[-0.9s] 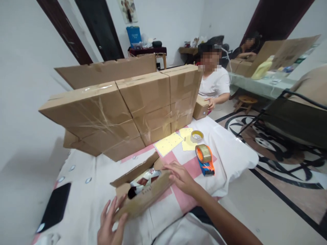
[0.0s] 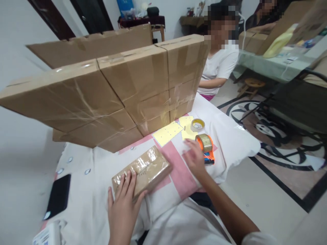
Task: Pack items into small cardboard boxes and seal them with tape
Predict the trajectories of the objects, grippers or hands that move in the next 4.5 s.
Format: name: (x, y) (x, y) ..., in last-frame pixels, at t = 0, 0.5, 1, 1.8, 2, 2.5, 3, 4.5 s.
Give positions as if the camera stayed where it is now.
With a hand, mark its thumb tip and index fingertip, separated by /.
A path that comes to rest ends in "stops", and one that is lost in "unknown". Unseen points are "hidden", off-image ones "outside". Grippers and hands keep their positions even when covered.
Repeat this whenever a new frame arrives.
small cardboard box with shiny tape: (142, 174) (139, 162) (136, 163) (136, 163) (136, 163) (136, 163) (136, 163) (135, 159)
orange and blue tape dispenser: (205, 148) (197, 154) (179, 166) (187, 144) (185, 149) (204, 154) (190, 149) (191, 150)
left hand: (141, 188)/(134, 172) (149, 171)/(146, 160) (180, 171)/(167, 149) (180, 173)/(182, 181) (179, 175)/(181, 180) (171, 175)/(172, 174) (157, 177)/(149, 171) (134, 178)/(139, 162)
right hand: (185, 150)/(184, 141) (194, 149)/(192, 148) (185, 157)/(174, 154) (199, 135)/(193, 138) (196, 135)/(189, 138) (219, 143)/(207, 150) (182, 159)/(181, 151) (186, 124)/(185, 124)

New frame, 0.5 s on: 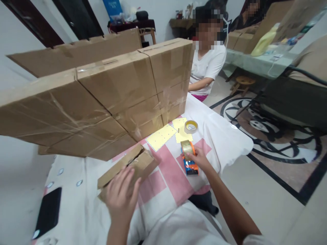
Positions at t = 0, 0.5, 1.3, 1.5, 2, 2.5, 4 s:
orange and blue tape dispenser: (189, 157) (171, 172) (180, 147) (178, 153) (196, 157) (182, 153) (183, 154)
left hand: (140, 180)/(136, 168) (171, 178)/(158, 155) (173, 179)/(175, 187) (172, 181)/(175, 186) (164, 182)/(166, 180) (148, 185)/(141, 179) (125, 188)/(131, 171)
right hand: (186, 153)/(185, 152) (175, 162)/(166, 159) (191, 138)/(185, 141) (188, 139)/(182, 141) (209, 146)/(199, 152) (173, 165)/(172, 156) (178, 127)/(177, 127)

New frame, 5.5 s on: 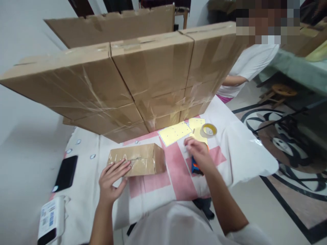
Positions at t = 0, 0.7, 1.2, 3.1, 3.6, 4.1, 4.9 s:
small cardboard box with shiny tape: (137, 161) (137, 164) (133, 170) (250, 126) (231, 108) (229, 106) (226, 103)
left hand: (126, 176)/(131, 169) (126, 177)/(129, 169) (155, 184)/(144, 184) (265, 149)/(269, 130) (239, 123)/(239, 110) unknown
right hand: (187, 145)/(188, 148) (159, 162)/(162, 152) (157, 177)/(157, 165) (264, 147)/(267, 140) (245, 140)/(253, 135) (246, 140)/(250, 136) (206, 130)/(205, 131)

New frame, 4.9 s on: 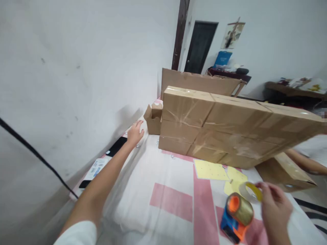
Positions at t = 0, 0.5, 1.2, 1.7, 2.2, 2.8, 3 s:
plain open cardboard box: (154, 120) (143, 119) (135, 121) (147, 162) (175, 191) (181, 205) (177, 204)
blue and yellow snack pouch: hidden (155, 123) (148, 128) (156, 149) (170, 190) (175, 202) (175, 202)
left hand: (143, 130)/(144, 123) (135, 128)/(138, 125) (128, 131)/(129, 129) (121, 156)/(119, 160) (155, 172)/(154, 172) (147, 207)/(148, 184) (154, 221)/(157, 196)
right hand: (261, 184)/(259, 185) (150, 134)/(149, 130) (151, 132)/(152, 130) unknown

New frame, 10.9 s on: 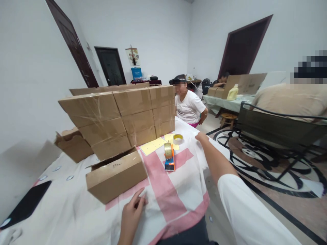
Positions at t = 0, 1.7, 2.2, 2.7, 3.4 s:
right hand: (195, 137)/(198, 135) (199, 130)/(202, 128) unknown

